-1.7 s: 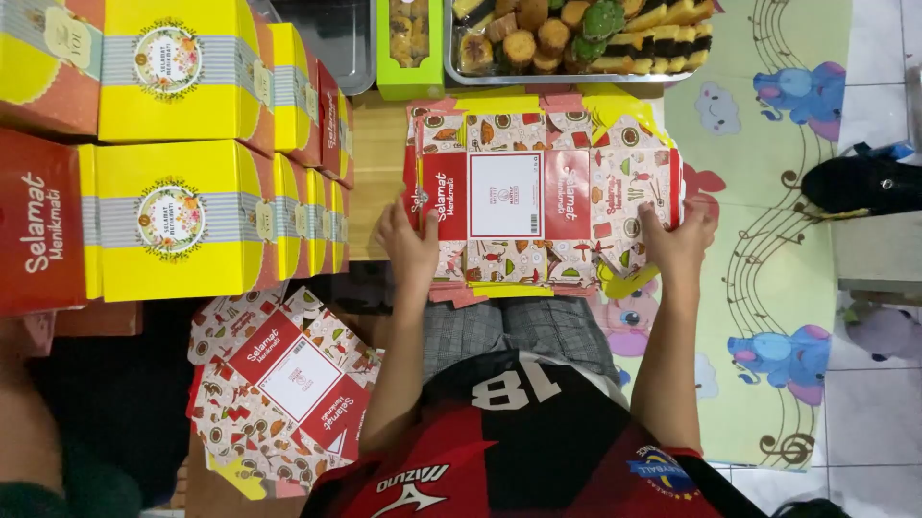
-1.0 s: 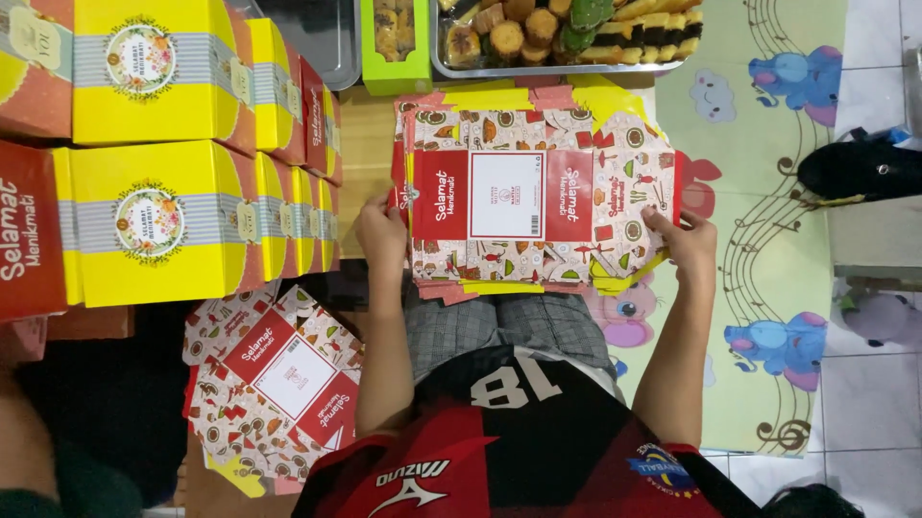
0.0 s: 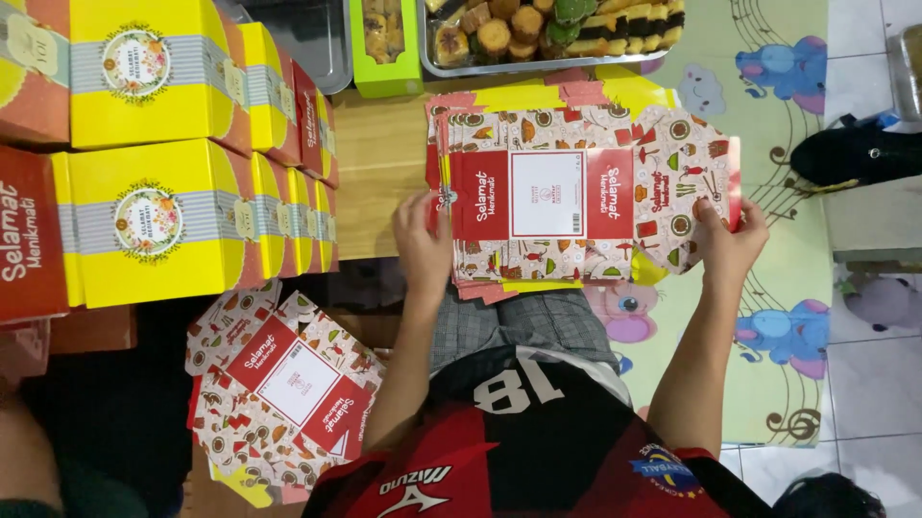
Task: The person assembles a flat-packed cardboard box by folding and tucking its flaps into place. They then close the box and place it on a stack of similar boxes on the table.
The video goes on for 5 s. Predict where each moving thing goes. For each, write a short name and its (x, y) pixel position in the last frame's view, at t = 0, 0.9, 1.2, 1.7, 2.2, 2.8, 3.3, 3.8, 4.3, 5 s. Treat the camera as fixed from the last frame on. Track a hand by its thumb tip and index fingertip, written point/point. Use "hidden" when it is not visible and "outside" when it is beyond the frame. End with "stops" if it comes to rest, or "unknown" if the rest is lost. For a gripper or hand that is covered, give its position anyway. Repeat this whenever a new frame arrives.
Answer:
red and white patterned cardboard box: (591, 194) (652, 254) (573, 233) (516, 208) (503, 173) (493, 175) (496, 170) (495, 168) (494, 167) (516, 185)
left hand: (443, 208)/(437, 194) (496, 277)/(513, 225) (474, 227)/(482, 188) (466, 220)/(451, 197) (441, 227)/(428, 204) (491, 242)/(489, 206) (496, 243)/(495, 214) (497, 242)/(497, 200) (499, 253)/(489, 190) (403, 262)/(427, 233)
right hand: (704, 202)/(722, 197) (719, 243)/(699, 172) (570, 213)/(586, 167) (539, 198)/(555, 169) (555, 214)/(569, 181) (506, 250)/(515, 223) (517, 242)/(510, 218) (505, 241)/(503, 202) (523, 241)/(522, 194) (583, 266)/(561, 243)

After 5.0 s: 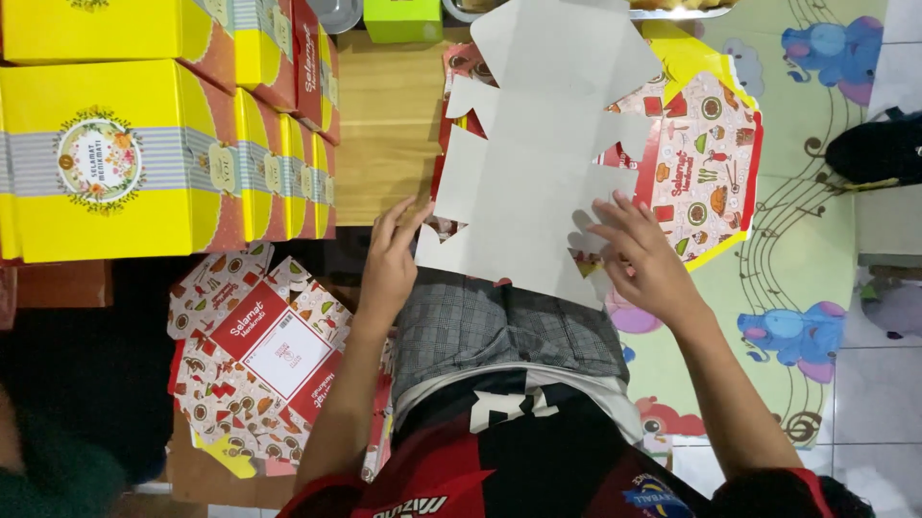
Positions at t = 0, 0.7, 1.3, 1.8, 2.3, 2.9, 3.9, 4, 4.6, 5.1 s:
red and white patterned cardboard box: (539, 155) (545, 140) (524, 132) (522, 120) (522, 115) (524, 110) (513, 113) stops
left hand: (404, 234)/(433, 203) (482, 267)/(475, 231) (474, 249)/(499, 234) (484, 188)/(472, 171) (513, 204)/(509, 175) (520, 223)/(507, 174) (499, 96)/(479, 95) (502, 107)/(497, 95) (523, 145)/(524, 99) (520, 140)/(509, 96)
right hand: (604, 254)/(583, 227) (586, 252)/(640, 222) (553, 258)/(553, 228) (556, 184)/(576, 152) (554, 179)/(549, 170) (526, 220)/(530, 172) (538, 104)/(554, 87) (541, 108)/(550, 90) (531, 118)/(542, 86) (533, 117)/(547, 91)

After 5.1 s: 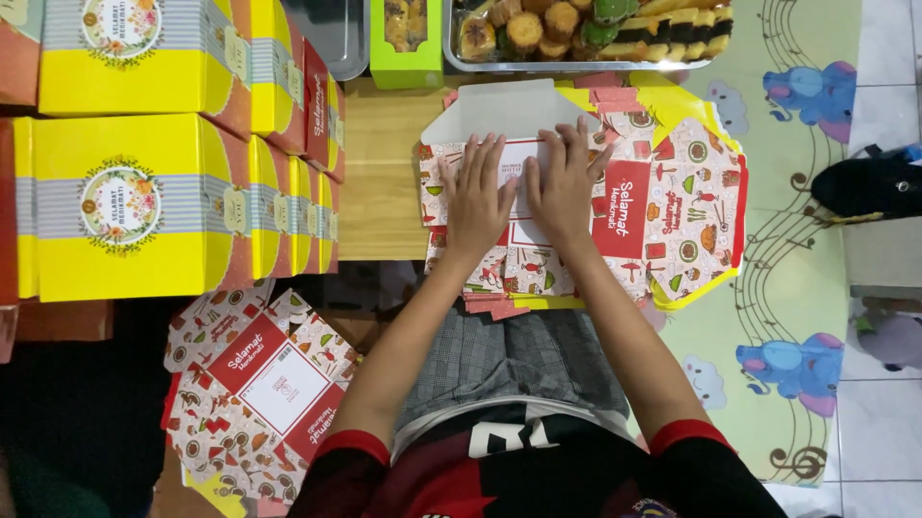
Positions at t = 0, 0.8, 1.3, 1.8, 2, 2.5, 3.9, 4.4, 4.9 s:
red and white patterned cardboard box: (511, 155) (504, 192) (499, 195) (502, 189) (513, 182) (514, 219) (516, 216) stops
left hand: (517, 180)/(506, 139) (489, 289)/(497, 286) (532, 268)/(516, 225) (536, 257)/(520, 213) (540, 256)/(527, 214) (537, 263)/(521, 240) (526, 275)/(521, 234) (530, 266)/(514, 231) (540, 257)/(517, 244)
right hand: (529, 158)/(542, 134) (550, 313)/(546, 292) (550, 121)/(581, 95) (547, 127)/(566, 83) (570, 106)/(590, 69) (594, 225)/(542, 205) (460, 221)/(489, 186) (458, 219)/(469, 184) (446, 229)/(462, 185)

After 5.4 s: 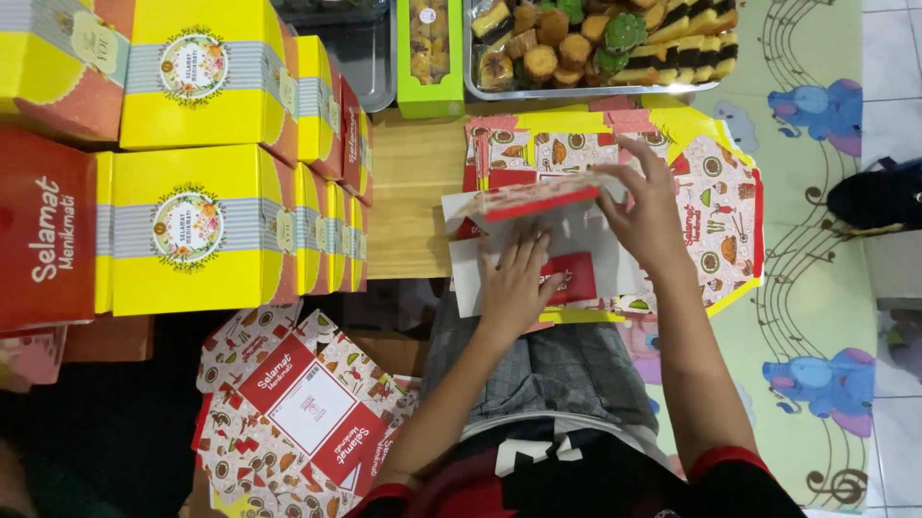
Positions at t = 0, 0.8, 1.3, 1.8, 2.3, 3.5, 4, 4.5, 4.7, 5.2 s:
red and white patterned cardboard box: (536, 237) (542, 201) (539, 204) (538, 207) (540, 206) (533, 214) (533, 216) (536, 216) (536, 218) (542, 209)
left hand: (563, 272)/(549, 236) (460, 131)/(490, 115) (503, 141)/(494, 137) (516, 141)/(501, 153) (531, 150)/(504, 150) (532, 126)/(534, 114) (539, 126)/(533, 121) (560, 121)/(548, 130) (588, 125)/(575, 122) (570, 143)/(569, 82)
right hand: (599, 191)/(593, 170) (577, 147)/(598, 139) (572, 142)/(582, 127) (562, 147)/(577, 135) (556, 149)/(574, 138) (587, 155)/(587, 129) (585, 154)/(586, 136) (585, 155)/(584, 135) (589, 154)/(585, 135) (596, 148)/(589, 132)

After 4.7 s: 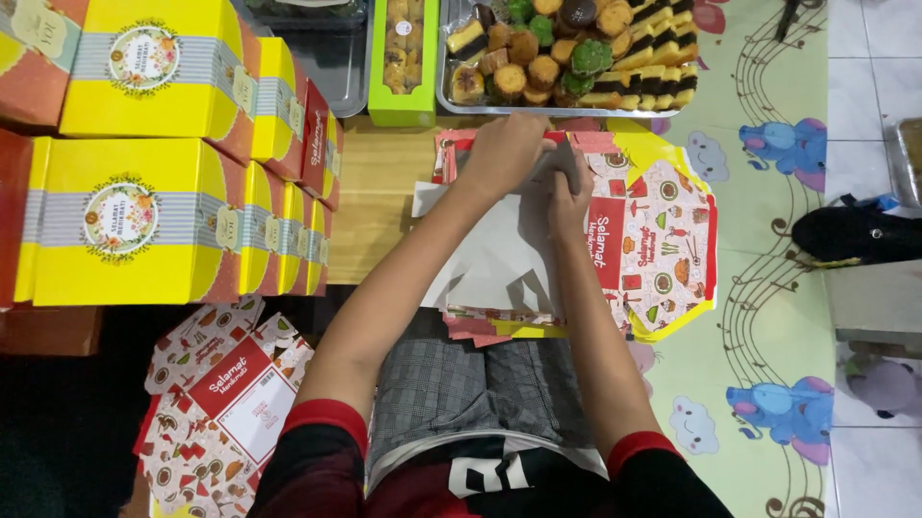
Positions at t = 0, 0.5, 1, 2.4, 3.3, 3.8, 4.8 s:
red and white patterned cardboard box: (501, 233) (507, 224) (501, 215) (501, 226) (519, 222) (512, 230) (509, 217)
left hand: (553, 145)/(542, 141) (536, 161)/(534, 102) (432, 223)/(402, 181) (412, 240)/(403, 209) (471, 306)/(475, 277) (449, 322)/(438, 282) (452, 280)/(442, 269)
right hand: (555, 173)/(551, 154) (562, 167)/(556, 152) (572, 157)/(608, 140) (567, 256)/(563, 232) (457, 341)/(447, 331) (464, 267)/(471, 254) (449, 270)/(454, 258)

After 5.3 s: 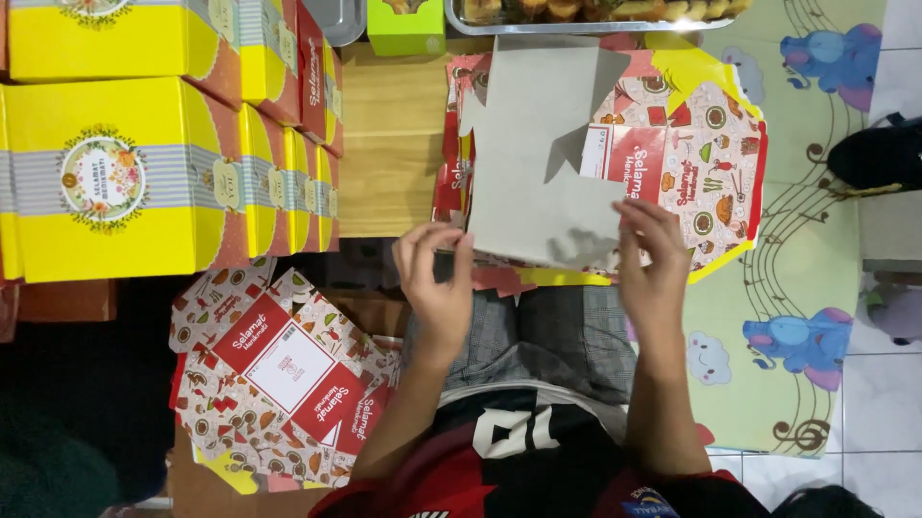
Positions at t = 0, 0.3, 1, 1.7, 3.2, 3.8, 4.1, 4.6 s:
red and white patterned cardboard box: (545, 158) (540, 158) (493, 171) (597, 212) stops
left hand: (468, 235)/(462, 235) (616, 296)/(591, 247) (500, 287)/(518, 295) (453, 232)/(467, 232) (488, 194)/(486, 191) (502, 210)/(509, 209) (503, 212)/(512, 211) (495, 211)/(504, 191)
right hand: (627, 227)/(615, 202) (645, 234)/(638, 211) (553, 235)/(550, 230) (547, 213)/(550, 204) (537, 215)/(537, 203) (542, 209)/(529, 209) stops

